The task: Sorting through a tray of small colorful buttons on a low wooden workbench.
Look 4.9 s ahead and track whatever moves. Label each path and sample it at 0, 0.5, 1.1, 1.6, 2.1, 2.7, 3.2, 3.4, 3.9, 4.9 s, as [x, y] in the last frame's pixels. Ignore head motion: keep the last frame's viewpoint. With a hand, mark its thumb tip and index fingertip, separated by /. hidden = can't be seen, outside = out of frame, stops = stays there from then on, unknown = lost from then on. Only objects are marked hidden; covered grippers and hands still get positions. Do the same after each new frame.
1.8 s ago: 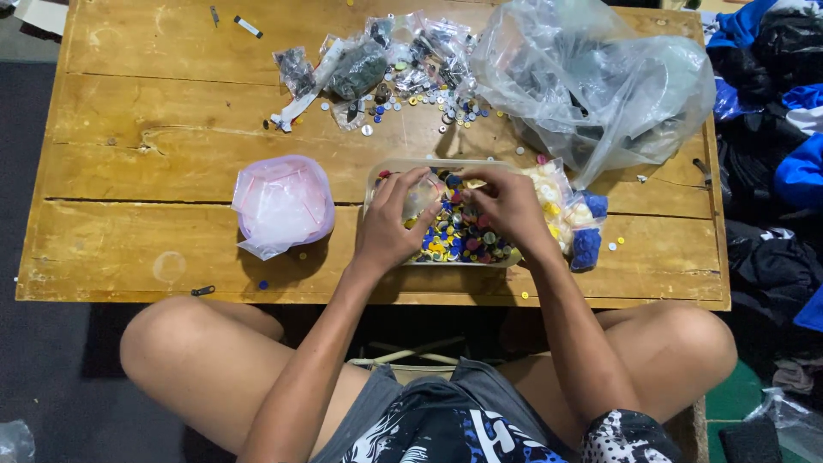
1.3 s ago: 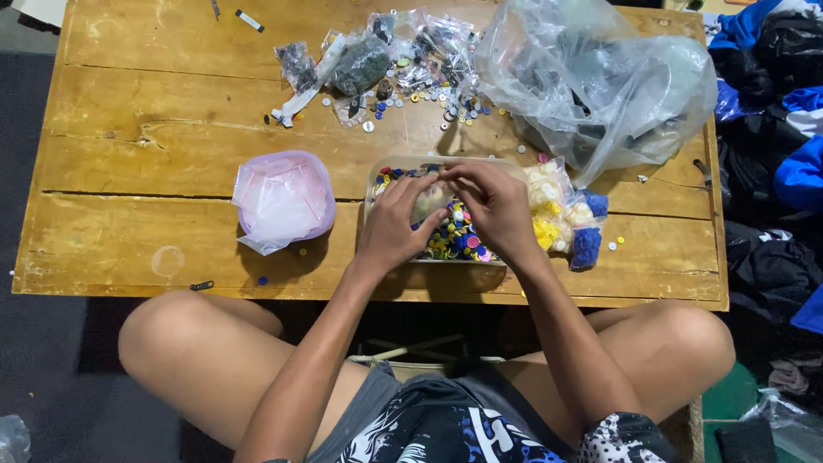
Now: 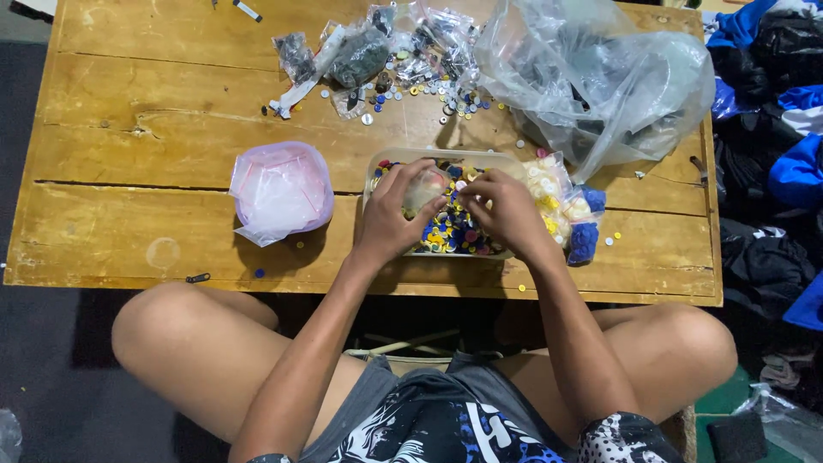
left hand: [445, 200]/[434, 162] [430, 185]/[426, 163] [441, 199]/[430, 165] [430, 188]/[424, 161] [429, 186]/[420, 156] [432, 188]/[424, 157] [442, 201]/[435, 170] stops
right hand: [465, 204]/[461, 198] [462, 166]/[456, 160] [460, 174]/[462, 165] [454, 179]/[449, 169] [462, 207]/[455, 195] [452, 212]/[446, 203] [481, 184]/[474, 171] [474, 180]/[476, 165] [467, 184]/[466, 169] [462, 183]/[457, 167]

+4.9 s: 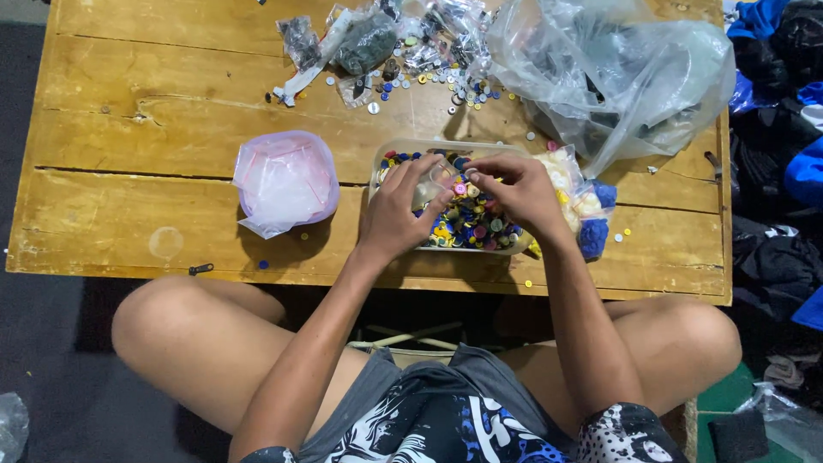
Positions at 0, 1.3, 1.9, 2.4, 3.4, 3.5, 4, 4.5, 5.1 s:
small clear plastic bag: [433, 183] [430, 179] [405, 171] [432, 181] [403, 173] [403, 172] [407, 174] [425, 175] [412, 173]
left hand: [451, 195]/[443, 157] [445, 187]/[438, 153] [414, 167]/[412, 137] [451, 190]/[440, 155] [417, 167]/[411, 142] [418, 168]/[412, 141] [422, 170]/[414, 143] [441, 183]/[432, 152] [426, 171]/[420, 145]
right hand: [471, 176]/[467, 159] [502, 179]/[494, 174] [439, 177]/[433, 157] [464, 166]/[456, 156] [437, 184]/[429, 175] [439, 190]/[437, 176] [452, 193]/[444, 178] [466, 170]/[461, 159] [441, 200]/[431, 186]

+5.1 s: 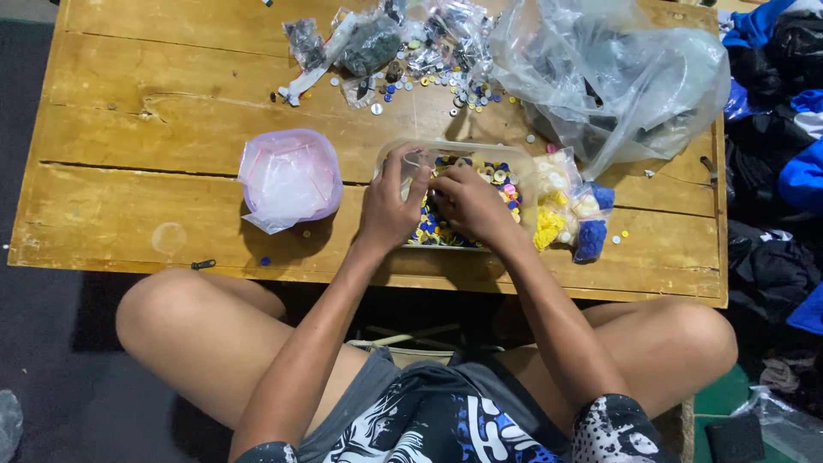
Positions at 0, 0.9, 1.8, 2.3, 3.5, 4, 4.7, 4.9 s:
small clear plastic bag: [414, 171] [415, 175] [431, 180] [426, 178] [429, 183] [392, 177] [413, 175] [428, 183]
left hand: [427, 168]/[421, 144] [430, 171]/[423, 146] [447, 189]/[438, 160] [444, 184]/[432, 155] [442, 196]/[429, 172] [411, 168]/[394, 154] [436, 177]/[416, 160] [446, 192]/[429, 171]
right hand: [441, 200]/[431, 186] [442, 202]/[437, 192] [476, 170]/[471, 153] [462, 158]/[458, 139] [446, 172]/[443, 166] [446, 185]/[439, 158] [447, 167]/[442, 150] [449, 170]/[442, 155]

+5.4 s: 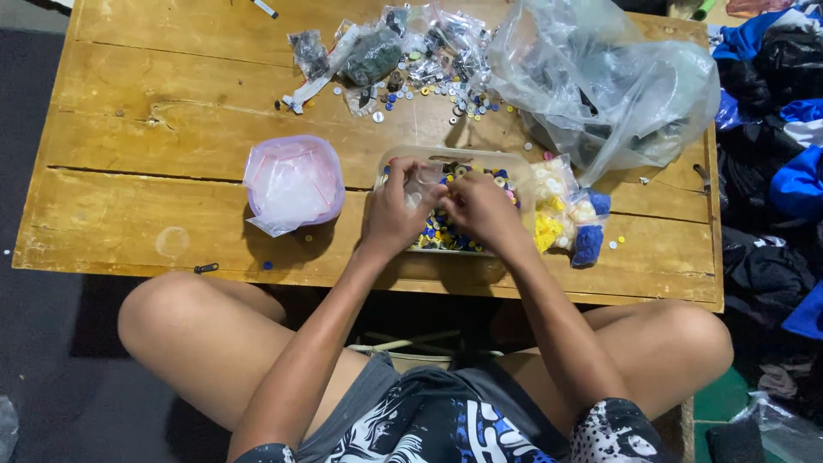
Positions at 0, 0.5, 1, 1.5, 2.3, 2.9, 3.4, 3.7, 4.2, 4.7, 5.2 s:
small clear plastic bag: [422, 184] [432, 188] [426, 186] [416, 181] [415, 182] [423, 186] [437, 192] [427, 184] [412, 180] [417, 183] [423, 186]
left hand: [446, 188]/[420, 167] [451, 199]/[433, 171] [444, 189]/[433, 171] [441, 181]/[419, 160] [440, 182]/[419, 161] [448, 194]/[429, 167] [451, 208]/[441, 170] [445, 192]/[427, 169] [435, 178]/[413, 160] [439, 183]/[416, 162] [444, 191]/[421, 167]
right hand: [445, 205]/[446, 196] [459, 180]/[457, 170] [469, 173]/[453, 161] [435, 202]/[428, 187] [463, 186]/[451, 174] [478, 184]/[470, 160] [484, 174]/[484, 161] [489, 171]/[482, 158] [476, 209]/[468, 206] [462, 189]/[460, 180] [467, 187]/[463, 179]

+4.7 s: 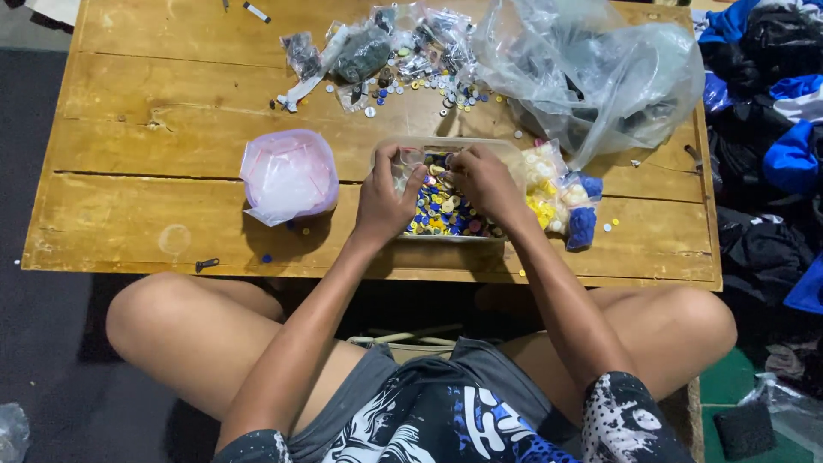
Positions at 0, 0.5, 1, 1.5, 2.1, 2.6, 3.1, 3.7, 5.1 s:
small clear plastic bag: [406, 168] [413, 171] [425, 175] [429, 180] [420, 173] [430, 180] [427, 182] [430, 184] [429, 194]
left hand: [427, 167]/[405, 149] [433, 175]/[410, 154] [440, 185]/[423, 162] [441, 192]/[428, 165] [440, 176]/[422, 158] [442, 193]/[430, 165] [434, 205]/[433, 155] [437, 208]/[441, 178] [428, 210]/[432, 196]
right hand: [453, 177]/[451, 169] [458, 173]/[454, 166] [460, 157]/[457, 145] [458, 158]/[455, 147] [450, 166]/[449, 159] [448, 167]/[447, 155] [443, 174]/[441, 168] [456, 171]/[448, 166] [448, 198]/[447, 191]

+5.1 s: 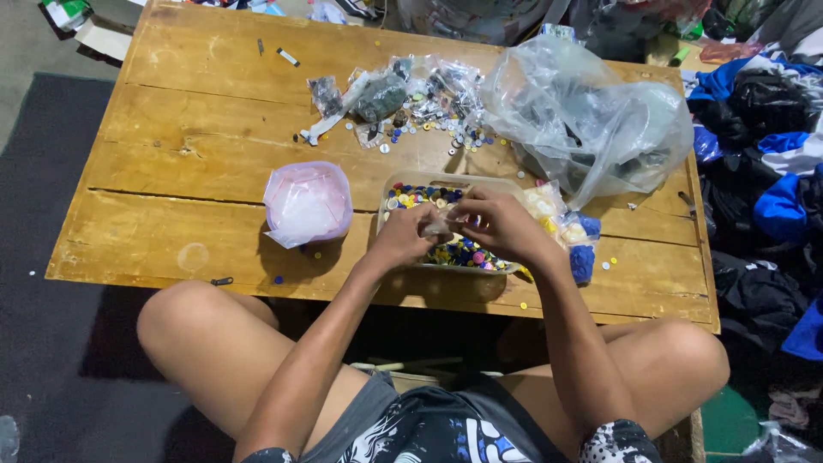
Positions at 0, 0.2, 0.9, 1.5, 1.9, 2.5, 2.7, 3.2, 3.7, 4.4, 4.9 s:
small clear plastic bag: [437, 224] [441, 220] [444, 214] [434, 208] [415, 198] [414, 198] [414, 200] [422, 203] [439, 216] [426, 208] [422, 204]
left hand: [436, 240]/[439, 226] [435, 239]/[443, 230] [439, 239]/[449, 200] [447, 220]/[439, 191] [434, 192]/[427, 188] [432, 196]/[425, 192] [433, 196]/[426, 190] [442, 202]/[433, 192] [454, 225]/[448, 205] [449, 210]/[437, 200] [444, 205]/[434, 197]
right hand: [456, 229]/[454, 222] [458, 219]/[453, 217] [459, 215]/[453, 214] [464, 192]/[455, 182] [441, 238]/[432, 210] [469, 204]/[462, 190] [478, 211]/[468, 195] [470, 215]/[461, 193] [459, 200]/[453, 191] [490, 212]/[478, 206] [484, 227]/[474, 226]

